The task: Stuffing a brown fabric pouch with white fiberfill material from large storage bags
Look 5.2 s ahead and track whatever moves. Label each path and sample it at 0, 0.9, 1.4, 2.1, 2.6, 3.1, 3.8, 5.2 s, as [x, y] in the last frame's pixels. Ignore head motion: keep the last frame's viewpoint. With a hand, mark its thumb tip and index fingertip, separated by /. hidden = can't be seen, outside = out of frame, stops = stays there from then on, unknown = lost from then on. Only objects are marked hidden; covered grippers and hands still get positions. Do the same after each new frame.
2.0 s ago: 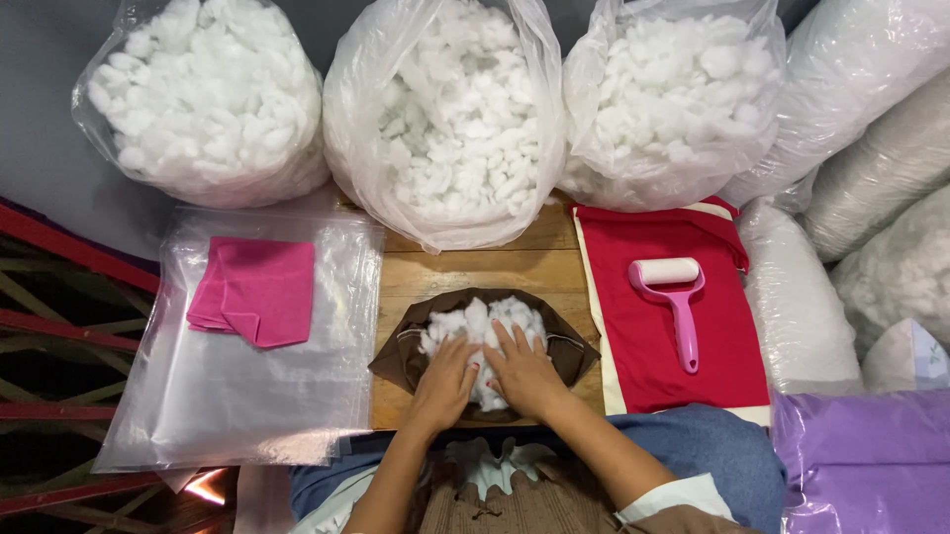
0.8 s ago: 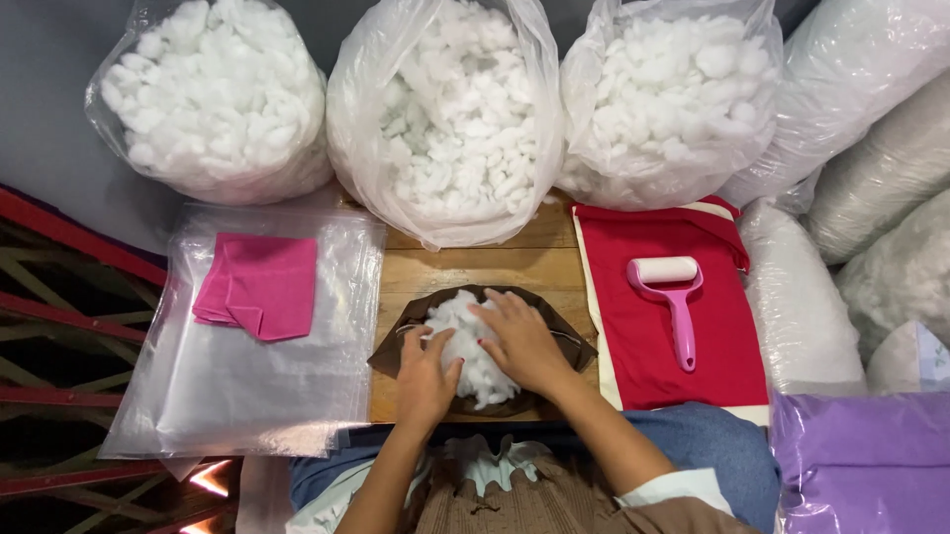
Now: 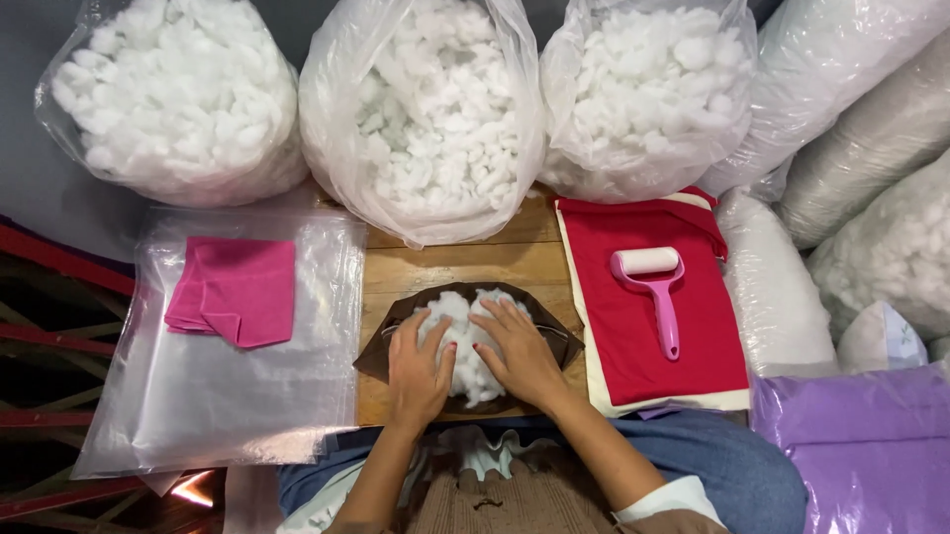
left hand: [449, 342]/[448, 320] [462, 345]/[452, 315] [480, 388]/[464, 324] [399, 384]/[427, 311] [468, 390]/[456, 311] [475, 349]/[469, 317] [407, 334]/[403, 338] [454, 348]/[453, 315]
right hand: [477, 346]/[469, 318] [487, 373]/[483, 338] [483, 343]/[475, 311] [471, 399]/[454, 326] [481, 354]/[481, 310] [476, 353]/[471, 320] [560, 318]/[568, 319] [518, 342]/[508, 315]

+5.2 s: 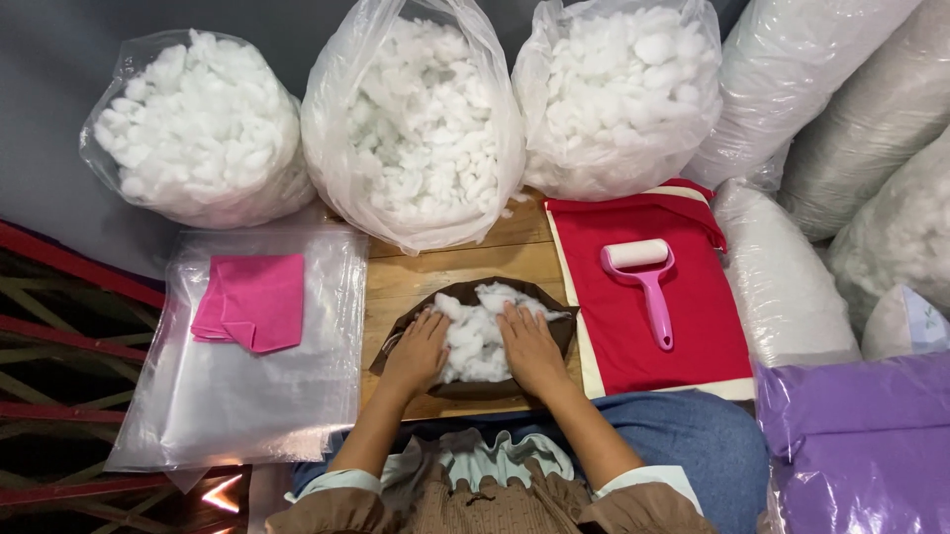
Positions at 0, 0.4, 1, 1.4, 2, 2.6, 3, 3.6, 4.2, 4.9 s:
left hand: [448, 350]/[448, 319] [416, 392]/[447, 316] [469, 338]/[463, 295] [459, 344]/[451, 315] [510, 372]/[481, 311] [473, 351]/[466, 322] [405, 347]/[392, 342] [380, 337]/[382, 331] [372, 344]/[373, 341] [405, 343]/[409, 332]
right hand: [510, 342]/[500, 317] [463, 379]/[453, 331] [477, 332]/[473, 302] [487, 340]/[487, 311] [492, 314]/[492, 283] [481, 352]/[476, 322] [541, 320]/[553, 307] [557, 295]/[554, 277] [572, 310]/[562, 297] [546, 322]/[544, 279]

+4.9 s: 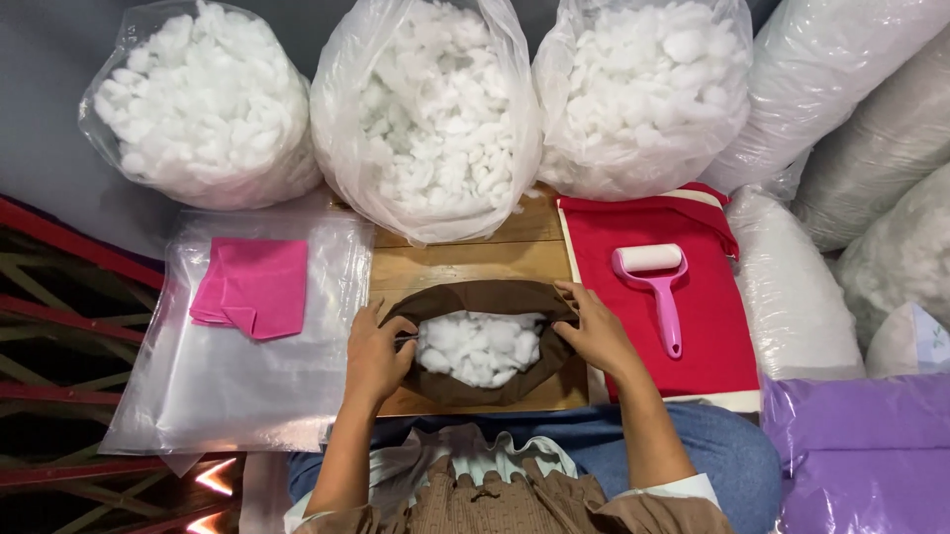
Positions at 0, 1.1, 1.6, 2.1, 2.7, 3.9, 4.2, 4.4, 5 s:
brown fabric pouch: [478, 343] [480, 331] [482, 332] [479, 319] [473, 323] [466, 320] stops
left hand: [412, 342]/[416, 331] [419, 343]/[413, 289] [419, 338]/[434, 310] [405, 312]/[408, 268] [447, 332]/[439, 312] [453, 304]/[446, 263] [431, 207]/[433, 157] [430, 205]/[434, 171] [433, 202]/[441, 171]
right hand: [557, 328]/[556, 284] [547, 333]/[549, 288] [551, 337]/[545, 275] [551, 320]/[539, 266] [508, 325]/[508, 314] [479, 304]/[470, 270] [445, 208]/[441, 169] [455, 220]/[445, 177] [478, 189]/[466, 182]

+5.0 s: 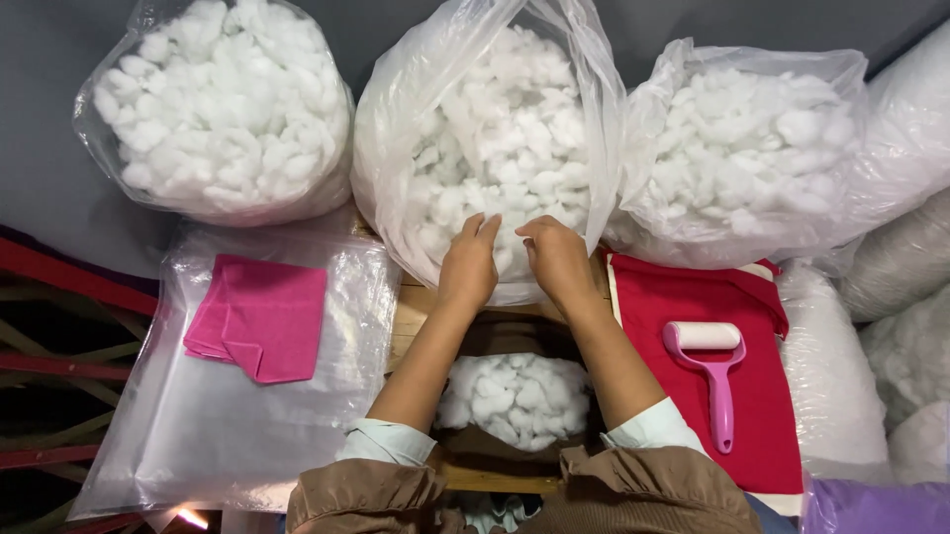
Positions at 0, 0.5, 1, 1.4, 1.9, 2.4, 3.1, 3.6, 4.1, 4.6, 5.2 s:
small tuft of white fiberfill: [509, 246] [498, 269] [512, 390] hidden hidden hidden hidden hidden hidden hidden hidden
small clump of white fiberfill: hidden hidden hidden hidden hidden hidden hidden hidden [481, 253] [517, 337] [508, 387]
left hand: [483, 255]/[495, 220] [482, 267]/[491, 258] [468, 414]/[486, 382] [476, 415]/[478, 400] [456, 403]/[462, 366] [529, 432]/[518, 411] [519, 419]/[507, 366] [495, 358]/[478, 311] [460, 240]/[465, 239] [507, 356]/[513, 348] [489, 417]/[480, 389]
right hand: [532, 242]/[519, 233] [514, 267]/[512, 259] [552, 416]/[542, 384] [518, 407]/[521, 404] [548, 413]/[540, 392] [557, 417]/[544, 400] [528, 425]/[528, 374] [536, 397]/[527, 347] [491, 286]/[486, 273] [537, 335]/[526, 307] [543, 406]/[541, 381]

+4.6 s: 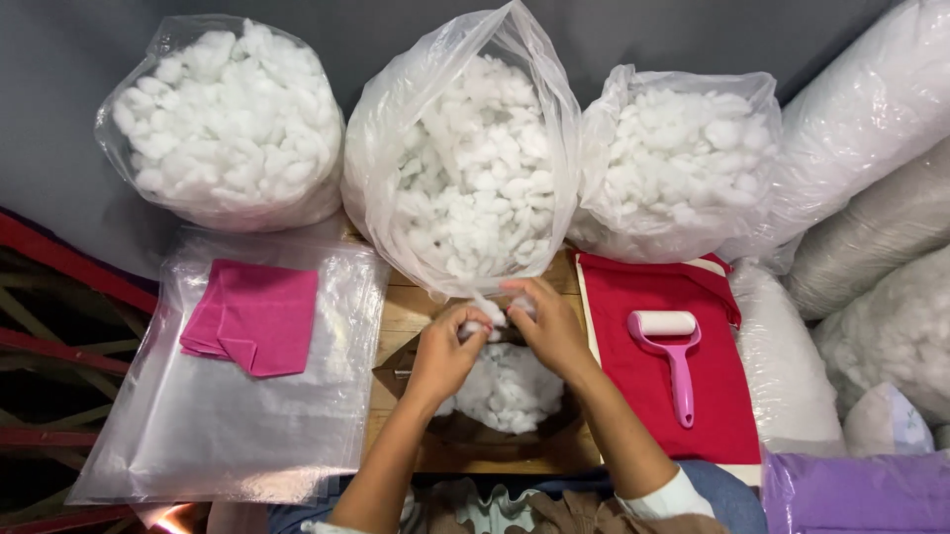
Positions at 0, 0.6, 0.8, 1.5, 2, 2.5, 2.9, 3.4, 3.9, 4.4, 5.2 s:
brown fabric pouch: [496, 389] [490, 377] [489, 373] [489, 383] [489, 383] [489, 383] [487, 370] stops
small clump of white fiberfill: [494, 313] [488, 364] hidden hidden hidden hidden hidden hidden hidden hidden hidden
large handful of white fiberfill: hidden hidden hidden hidden [470, 227] [493, 264] [486, 366] [499, 373] hidden hidden hidden
left hand: [486, 330]/[490, 323] [472, 392]/[463, 368] [485, 384]/[469, 345] [434, 269]/[424, 246] [457, 231]/[461, 225] [476, 266]/[473, 262] [467, 395]/[467, 378] [454, 413]/[466, 397] [483, 396]/[474, 360] [496, 385]/[483, 348] [457, 401]/[462, 379]
right hand: [512, 311]/[501, 286] [521, 380]/[518, 357] [488, 379]/[487, 342] [488, 299]/[500, 258] [483, 234]/[476, 224] [516, 277]/[503, 248] [514, 408]/[491, 376] [539, 369]/[535, 365] [497, 388]/[495, 356] [501, 380]/[484, 352] [518, 404]/[505, 392]

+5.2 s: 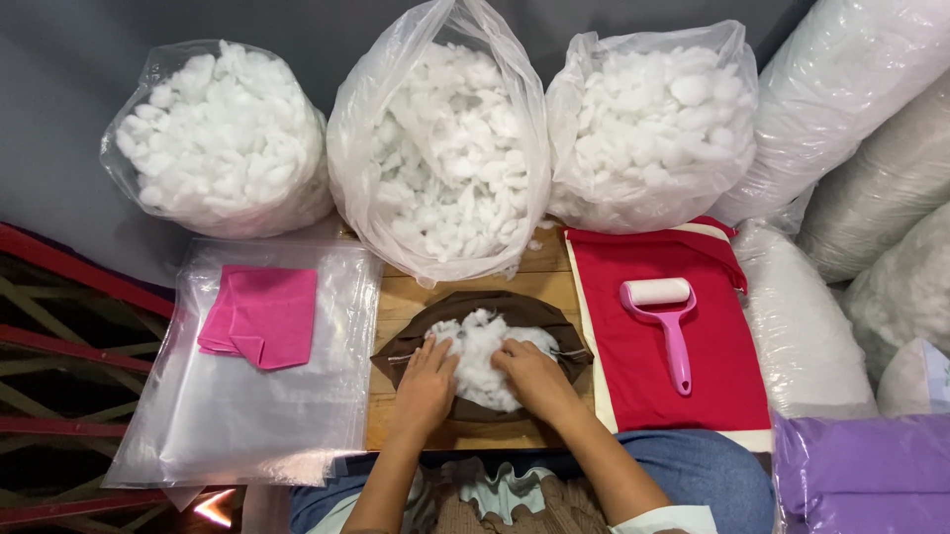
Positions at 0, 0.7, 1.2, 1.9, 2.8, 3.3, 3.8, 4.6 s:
left hand: [453, 381]/[456, 360] [474, 364]/[472, 356] [441, 368]/[452, 343] [474, 378]/[472, 361] [445, 363]/[453, 325] [399, 358]/[385, 340] [376, 358]/[364, 362] [406, 354]/[401, 342]
right hand: [509, 380]/[496, 368] [528, 368]/[524, 369] [493, 392]/[481, 363] [519, 379]/[507, 369] [483, 371]/[482, 336] [561, 334]/[570, 313] [586, 317]/[596, 314] [585, 337]/[585, 308]

